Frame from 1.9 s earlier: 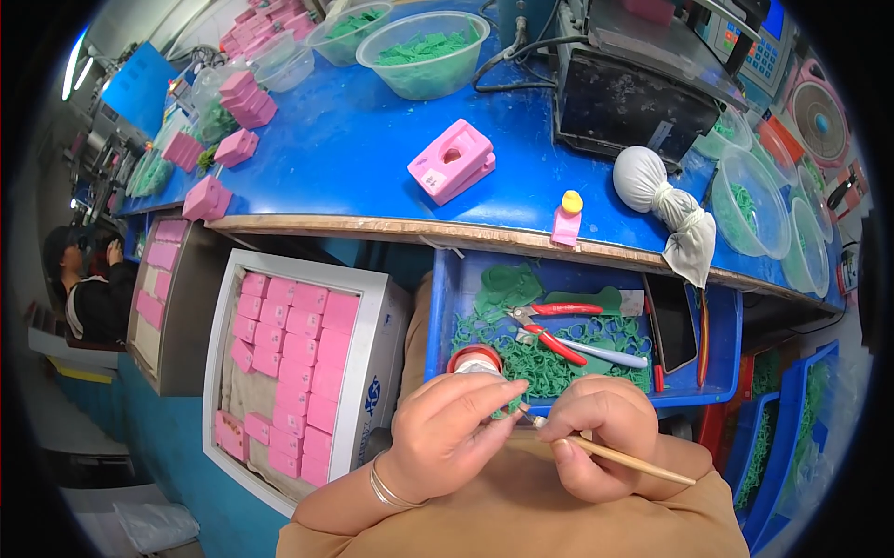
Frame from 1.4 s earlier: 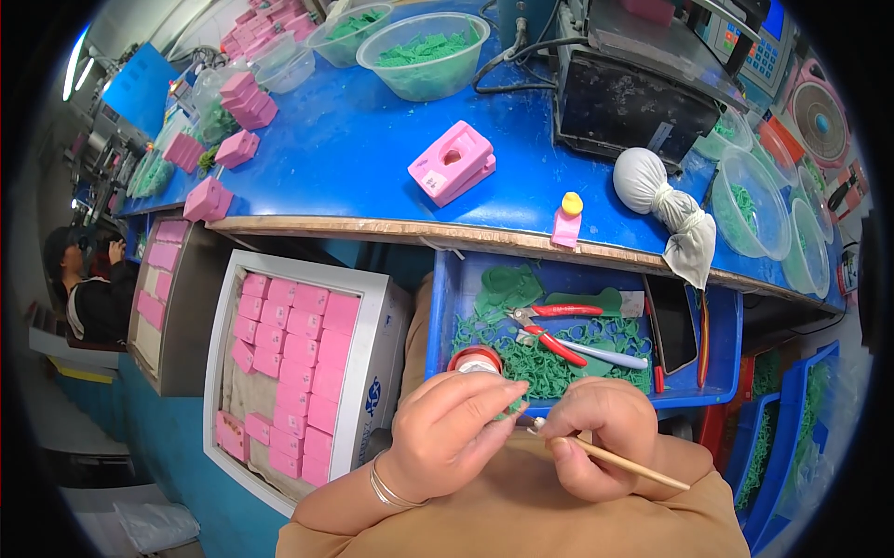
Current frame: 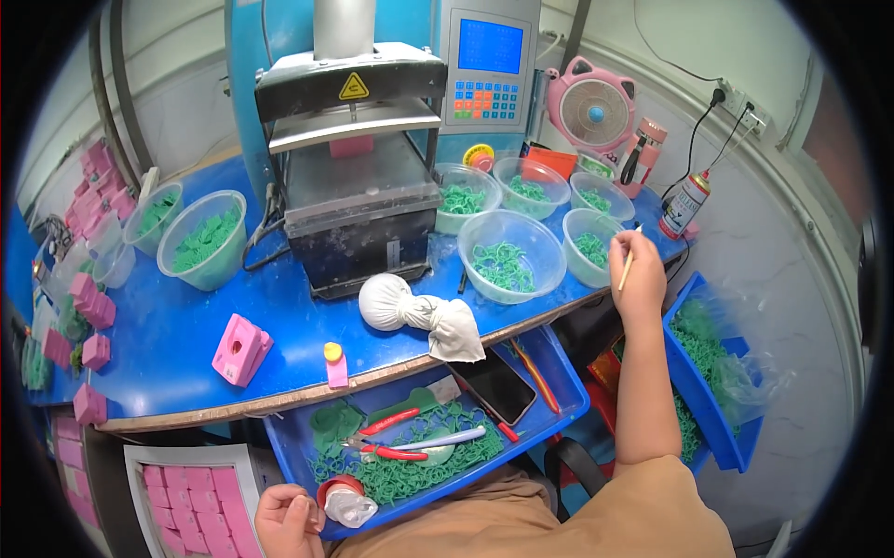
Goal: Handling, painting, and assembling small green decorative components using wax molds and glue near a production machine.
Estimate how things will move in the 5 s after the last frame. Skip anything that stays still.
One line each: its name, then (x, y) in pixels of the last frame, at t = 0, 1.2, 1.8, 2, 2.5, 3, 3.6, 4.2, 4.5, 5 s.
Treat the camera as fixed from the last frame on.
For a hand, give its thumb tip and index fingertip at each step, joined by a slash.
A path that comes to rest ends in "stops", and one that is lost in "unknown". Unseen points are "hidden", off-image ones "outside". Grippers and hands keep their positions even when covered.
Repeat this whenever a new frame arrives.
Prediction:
wooden-handled carving knife: (627, 264) (368, 338) (373, 352) stops
pink rubber mold: (242, 350) (260, 356) (269, 488) (295, 499) (305, 491) (318, 499) (331, 482) (361, 518) (385, 527) (374, 504)
pink mold plug with yellow tip: (335, 364) (335, 364) (335, 364) (335, 364) (335, 364) (335, 364) (308, 393) hidden hidden hidden
white cloth powder bag: (416, 312) (416, 312) (416, 312) (400, 305) (335, 448) (390, 302) (407, 313) stops
left hand: (306, 495)/(301, 487) (282, 371)/(247, 347) (222, 455)/(260, 451) (248, 465)/(286, 457) (253, 450)/(296, 444) (314, 488)/(326, 472) (313, 491)/(307, 461) (358, 504)/(347, 478) (395, 519)/(372, 498) (375, 503)/(357, 490)
right hand: (616, 243)/(620, 244) (397, 387)/(373, 354) (375, 460)/(349, 435) (431, 325)/(401, 293) (380, 471)/(344, 470) (420, 324)/(395, 298) (330, 393)/(328, 380) (347, 507)/(339, 483) (334, 475)/(341, 476) (351, 493)/(366, 471)

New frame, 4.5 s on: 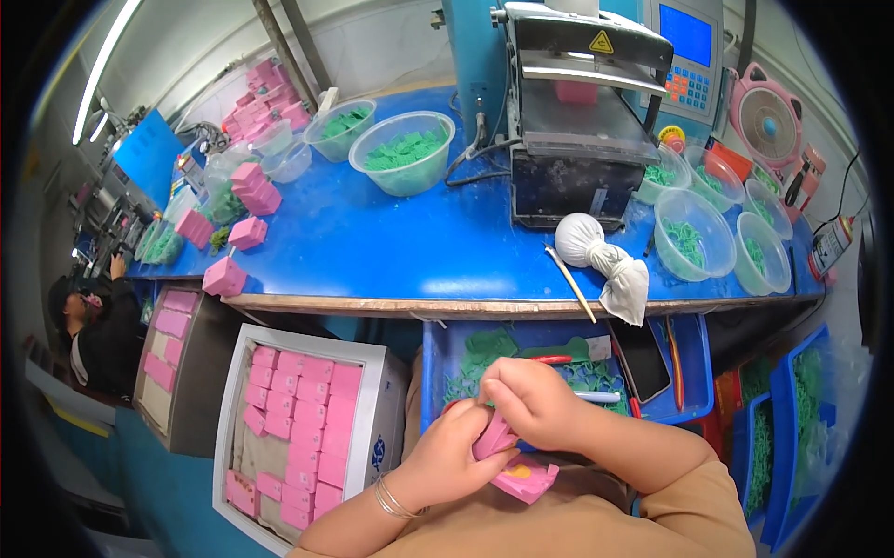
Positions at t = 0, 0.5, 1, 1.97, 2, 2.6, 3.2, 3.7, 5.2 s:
pink rubber mold: (508, 455) (507, 427) (496, 427) (496, 415) (496, 417) (495, 400) (491, 414) (507, 418) (471, 288)
clear plastic plate: (581, 127) (581, 127) (581, 127) (581, 127) (581, 127) (581, 127) (581, 127) (581, 127) (505, 381)
left hand: (515, 452)/(504, 425) (506, 431)/(493, 413) (489, 420)/(475, 402) (489, 422)/(488, 392) (491, 422)/(490, 391) (492, 427)/(493, 373) (486, 444)/(499, 395) (506, 448)/(491, 377) (492, 350)/(459, 282)
right hand: (486, 389)/(490, 392) (491, 412)/(512, 396) (494, 442)/(482, 414) (507, 419)/(510, 395) (507, 419)/(509, 396) (508, 421)/(517, 390) (505, 438)/(500, 397) (531, 344)/(501, 330) (546, 438)/(505, 401)

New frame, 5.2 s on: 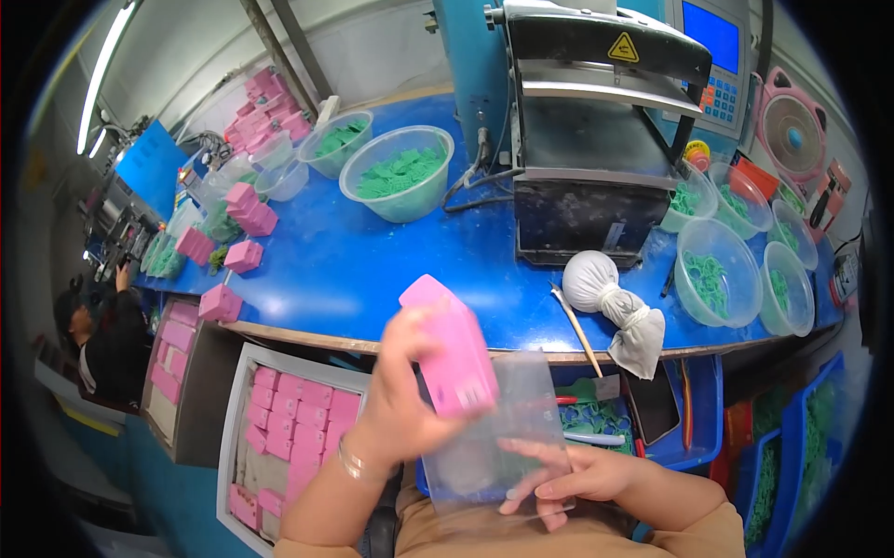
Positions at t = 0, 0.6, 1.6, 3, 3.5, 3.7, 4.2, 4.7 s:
pink rubber mold: (455, 360) (490, 447) (598, 113) hidden hidden hidden hidden hidden
pink rubber mold: (423, 293) (423, 293) (442, 303) (426, 300) (308, 379) (210, 416) (276, 465) (274, 463)
clear plastic plate: (500, 432) (516, 452) (604, 159) (582, 165) (598, 154) stops
left hand: (486, 404)/(449, 339) (504, 475)/(502, 449) (467, 319)/(449, 272) (446, 319)/(399, 262) (336, 386)/(283, 356) (241, 410)/(200, 407) (289, 471)/(274, 462) (286, 495)/(263, 482)
right hand: (538, 492)/(501, 447) (531, 503)/(504, 474) (688, 173)/(644, 171) (623, 159)/(604, 203) (538, 393)/(542, 360) (558, 375)/(562, 330) (512, 407)/(522, 381) (486, 445)/(486, 429)

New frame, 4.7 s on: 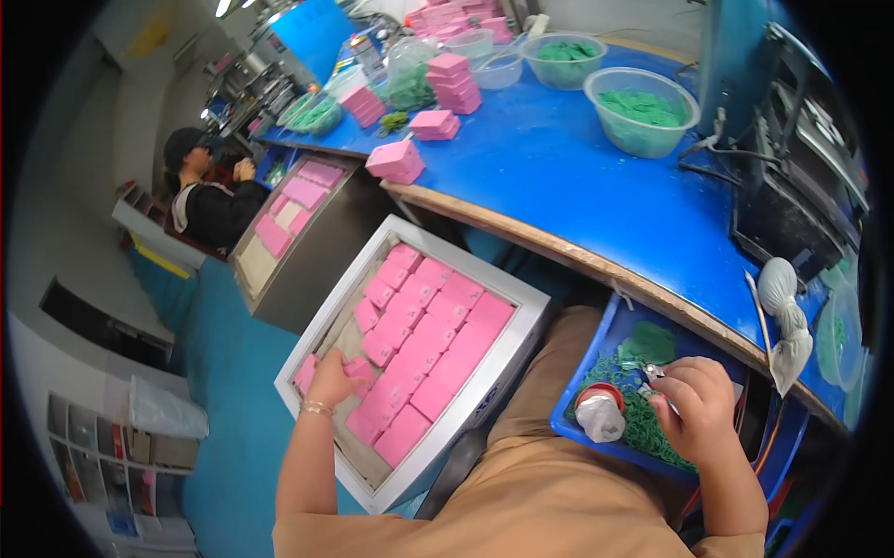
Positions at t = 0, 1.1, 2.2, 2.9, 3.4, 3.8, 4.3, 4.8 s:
pink rubber mold: (359, 372) (627, 398) (648, 386) (643, 428) (624, 386) (633, 411) (633, 398) (646, 398)
pink mold plug with yellow tip: hidden (665, 406) (736, 318) stops
green wax ring: hidden hidden hidden hidden (624, 368) (630, 398) (627, 390) (640, 405)
left hand: (369, 385)/(349, 363) (655, 437)/(654, 378) (648, 417)/(652, 349) (623, 468)/(640, 451) (607, 341)/(644, 357) (598, 335)/(643, 366) (607, 325)/(656, 360) (628, 349)/(647, 356)
right hand: (649, 403)/(662, 387) (672, 391)/(657, 433) (641, 386)/(643, 382) (670, 411)/(673, 401) (615, 464)/(621, 452) (634, 416)/(657, 366) (651, 384)/(646, 386) (656, 386)/(656, 377)

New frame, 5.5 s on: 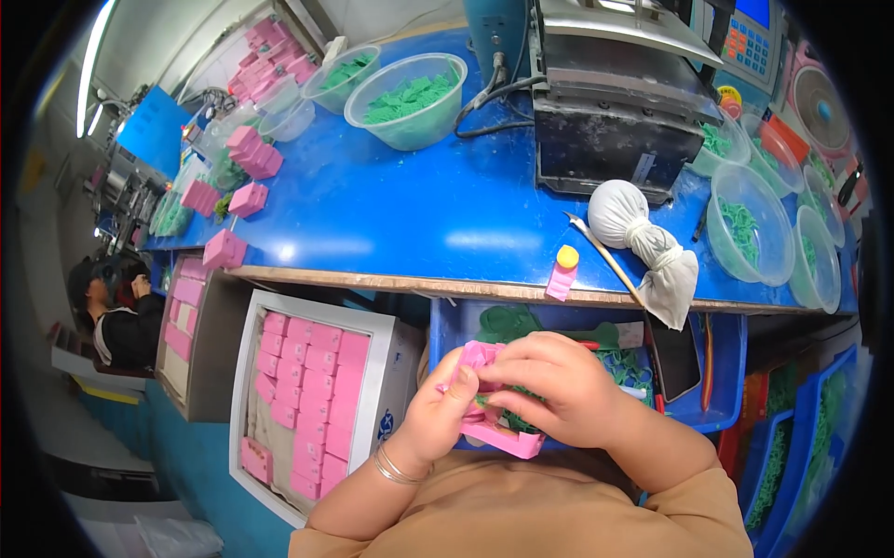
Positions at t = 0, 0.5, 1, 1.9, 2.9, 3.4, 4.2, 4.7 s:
pink rubber mold: (485, 400) (482, 400) (475, 397) (479, 388) (454, 227) stops
green wax ring: (481, 402) (479, 404) (477, 399) (489, 404) (501, 347) (489, 398) stops
left hand: (466, 368)/(497, 356) (457, 370)/(490, 352) (442, 379)/(480, 351) (473, 429)/(471, 360) (512, 371)/(510, 357) (496, 397)/(497, 391) (498, 407)/(495, 396) (487, 397)/(486, 387)
right hand: (497, 399)/(496, 376) (498, 409)/(494, 397) (497, 402)/(493, 387) (524, 416)/(510, 396) (520, 372)/(511, 323) (515, 374)/(511, 338) (513, 401)/(504, 391) (508, 395)/(504, 387)

